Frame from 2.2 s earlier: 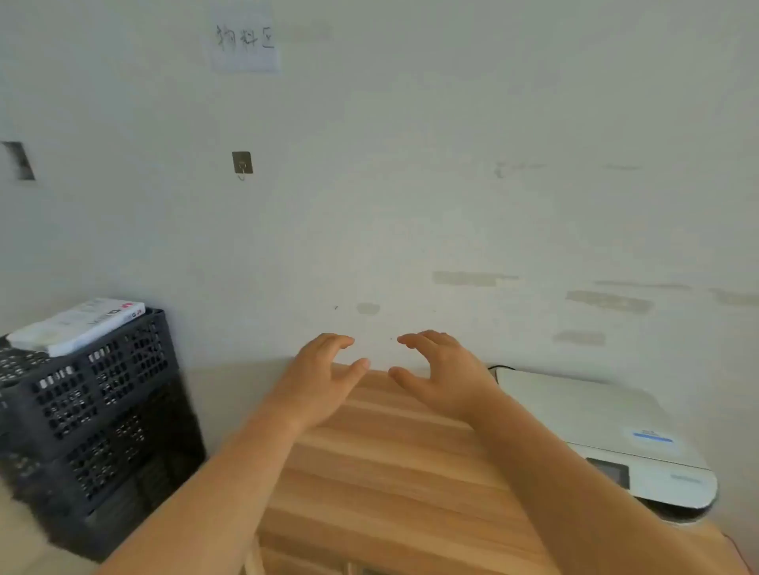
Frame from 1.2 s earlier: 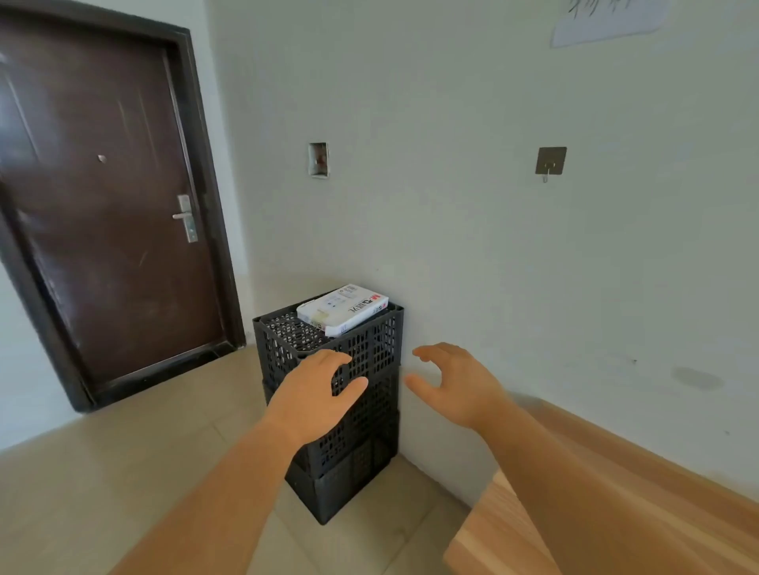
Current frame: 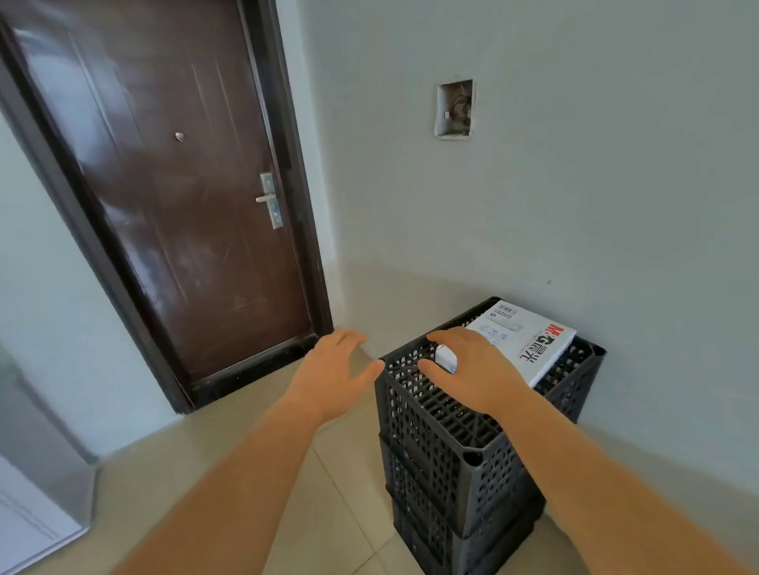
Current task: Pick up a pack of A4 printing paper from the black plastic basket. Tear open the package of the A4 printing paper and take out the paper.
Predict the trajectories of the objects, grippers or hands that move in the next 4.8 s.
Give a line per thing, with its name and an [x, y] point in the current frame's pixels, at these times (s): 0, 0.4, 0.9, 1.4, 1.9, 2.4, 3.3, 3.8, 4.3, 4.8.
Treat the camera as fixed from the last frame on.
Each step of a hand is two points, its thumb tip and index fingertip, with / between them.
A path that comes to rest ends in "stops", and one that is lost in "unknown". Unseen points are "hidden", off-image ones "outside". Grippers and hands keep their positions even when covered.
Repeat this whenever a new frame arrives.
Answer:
white M&G A4 paper pack: [514, 340] [514, 340] [514, 340] [514, 340] [514, 340] [504, 347] [495, 341] [498, 347] [498, 346] [494, 339]
left hand: [382, 359]/[367, 334] [401, 313]/[401, 294] [445, 327]/[453, 311] [461, 340]/[469, 329] [466, 343]/[472, 334] [463, 348]/[469, 339] [467, 365]/[477, 349] [467, 379]/[479, 352] [464, 382]/[480, 360] [467, 358]/[472, 366]
right hand: [422, 358]/[429, 331] [418, 317]/[438, 303] [457, 331]/[478, 321] [467, 349]/[488, 345] [473, 353]/[492, 352] [497, 367]/[495, 372] [462, 389]/[465, 394] [488, 394]/[504, 374] [502, 408]/[515, 380] [486, 382]/[498, 361]

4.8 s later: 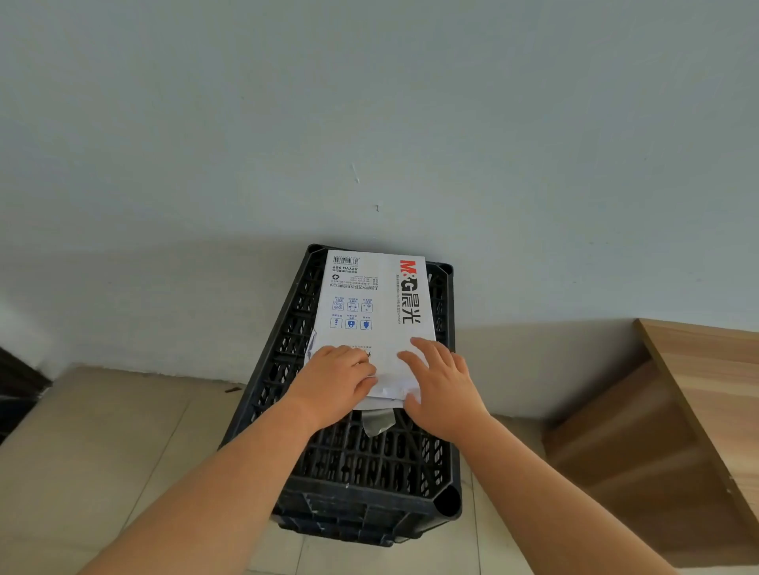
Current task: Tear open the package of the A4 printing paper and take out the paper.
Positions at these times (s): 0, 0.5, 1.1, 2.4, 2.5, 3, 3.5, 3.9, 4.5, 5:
white M&G A4 paper pack: [374, 320] [373, 319] [375, 317] [372, 314] [373, 313] [371, 314] [374, 319] [368, 339] stops
white A4 paper sheets: hidden hidden hidden [374, 376] [374, 375] [373, 375] [370, 383] [386, 405] [377, 436] [370, 457]
left hand: [374, 377]/[371, 375] [372, 374]/[370, 373] [389, 386]/[380, 376] [346, 370]/[349, 368] [344, 371]/[349, 369] [342, 371]/[349, 372] [325, 417]/[342, 396] [336, 424]/[344, 412] [354, 471]/[352, 442] [316, 463]/[315, 431]
right hand: [406, 391]/[400, 350] [430, 409]/[421, 364] [424, 390]/[426, 352] [393, 355]/[403, 319] [393, 354]/[404, 318] [391, 359]/[401, 321] [387, 378]/[399, 335] [415, 371]/[430, 359] [438, 437]/[430, 430] [443, 478]/[437, 468]

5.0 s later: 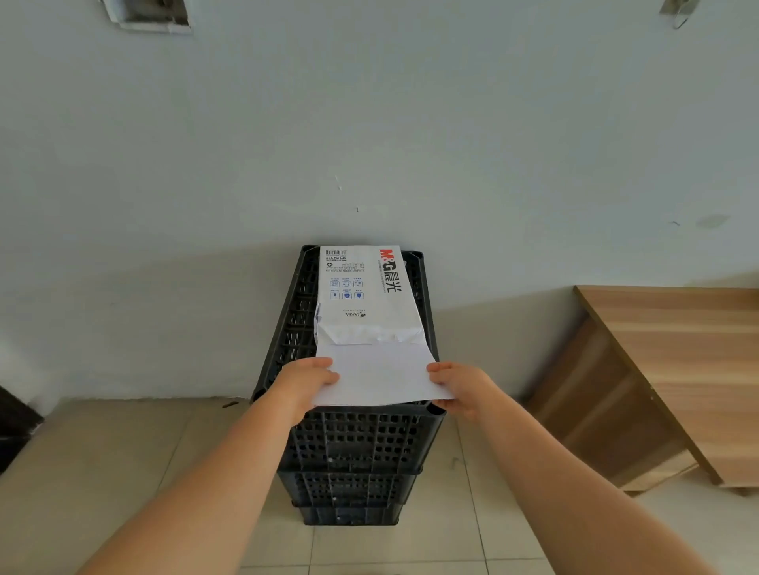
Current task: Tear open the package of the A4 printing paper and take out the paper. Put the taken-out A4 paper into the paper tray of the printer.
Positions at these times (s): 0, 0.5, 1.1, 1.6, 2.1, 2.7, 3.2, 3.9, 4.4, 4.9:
white A4 paper sheets: [376, 371] [375, 371] [422, 359] [589, 267] outside outside outside outside outside outside
left hand: [337, 377]/[333, 361] [328, 389]/[327, 368] [346, 407]/[341, 352] [501, 310]/[518, 262] [673, 305]/[700, 268] outside outside outside outside outside
right hand: [430, 379]/[425, 373] [435, 379]/[436, 379] [512, 393]/[506, 361] [650, 346]/[664, 309] outside outside outside outside outside outside

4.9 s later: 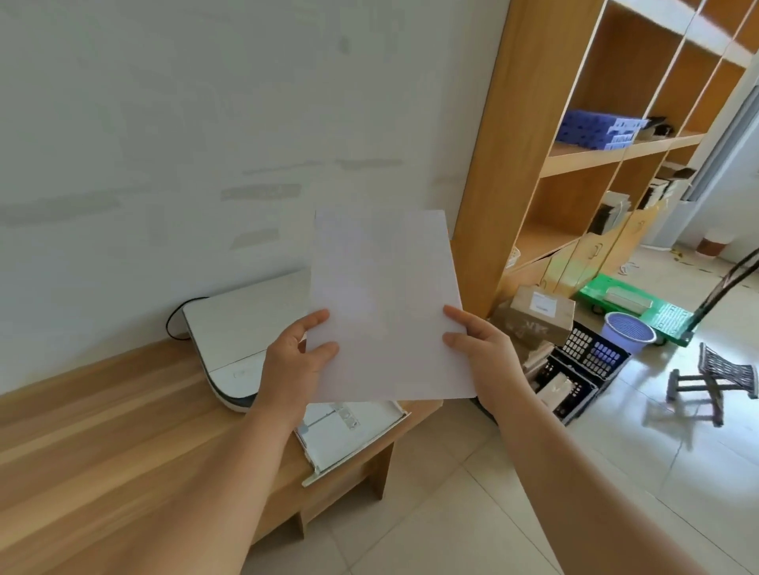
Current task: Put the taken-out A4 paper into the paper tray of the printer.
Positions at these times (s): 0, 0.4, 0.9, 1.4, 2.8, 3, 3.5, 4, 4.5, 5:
white A4 paper sheets: [387, 305] [360, 291] [346, 343] [354, 392] [349, 418] [344, 412] [338, 409] stops
left hand: [336, 343]/[330, 311] [336, 330]/[326, 304] [332, 374]/[316, 355] [335, 424]/[321, 406] [329, 454]/[315, 441] [322, 447]/[310, 432] [306, 429]/[297, 414] [309, 421]/[298, 416] [339, 438]/[336, 414] [338, 450]/[337, 415]
right hand: [443, 337]/[442, 312] [414, 301]/[406, 283] [392, 332]/[381, 321] [396, 377]/[387, 370] [399, 407]/[386, 403] [391, 398]/[376, 396] [373, 382]/[361, 380] [380, 381]/[371, 379] [383, 382]/[379, 383] [379, 428]/[347, 405]

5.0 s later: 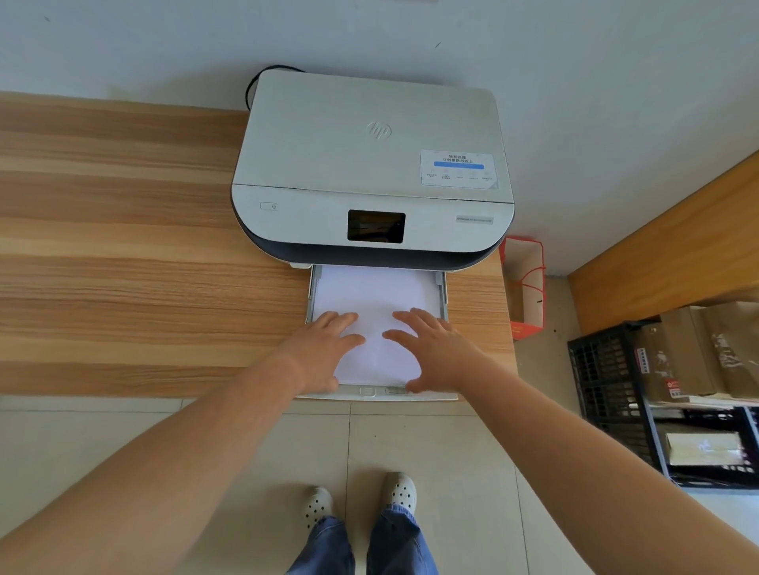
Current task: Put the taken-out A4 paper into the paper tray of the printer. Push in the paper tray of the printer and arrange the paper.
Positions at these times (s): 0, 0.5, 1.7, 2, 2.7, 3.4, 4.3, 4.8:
left hand: [338, 374]/[365, 330] [341, 374]/[367, 323] [342, 373]/[366, 329] [342, 376]/[366, 330] [339, 376]/[367, 323] [310, 297]/[301, 276] [313, 301]/[309, 314] [316, 301]/[313, 312]
right hand: [404, 384]/[385, 328] [406, 380]/[391, 322] [401, 383]/[391, 317] [401, 382]/[391, 318] [402, 383]/[391, 318] [454, 303]/[451, 304] [448, 308]/[450, 318] [447, 311]/[444, 314]

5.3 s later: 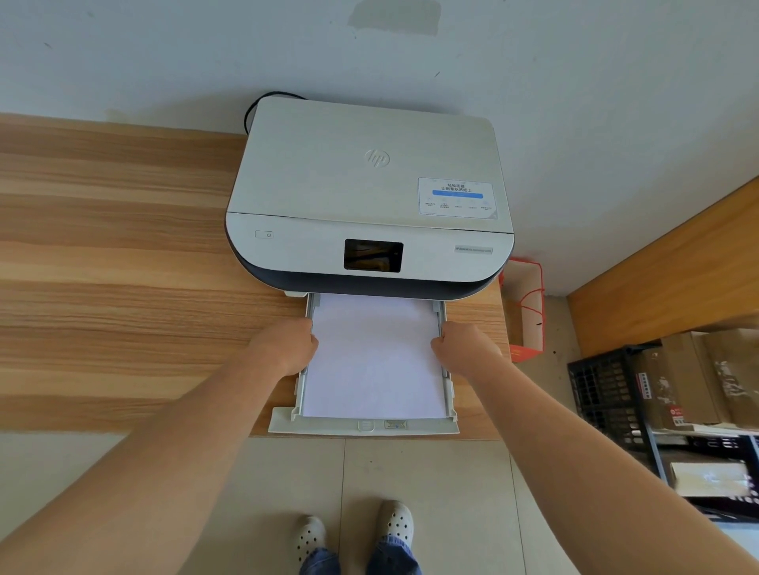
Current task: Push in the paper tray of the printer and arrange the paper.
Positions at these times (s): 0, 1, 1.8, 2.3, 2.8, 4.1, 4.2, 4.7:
white A4 paper sheets: [375, 352] [375, 352] [375, 352] [375, 352] [376, 341] [374, 306] stops
printer paper tray: [375, 365] [376, 366] [376, 368] [376, 368] [376, 356] [375, 312] [375, 309] [375, 302]
left hand: [310, 331]/[308, 342] [310, 332]/[308, 340] [344, 380]/[336, 355] [354, 438]/[354, 371] [349, 417]/[346, 365] [341, 320]/[330, 246] [339, 316]/[330, 246] [329, 302]/[331, 246]
right hand: [445, 341]/[443, 345] [446, 342]/[444, 348] [416, 378]/[426, 363] [398, 443]/[408, 377] [406, 410]/[412, 348] [409, 320]/[416, 255] [411, 318]/[416, 255] [415, 309]/[416, 259]

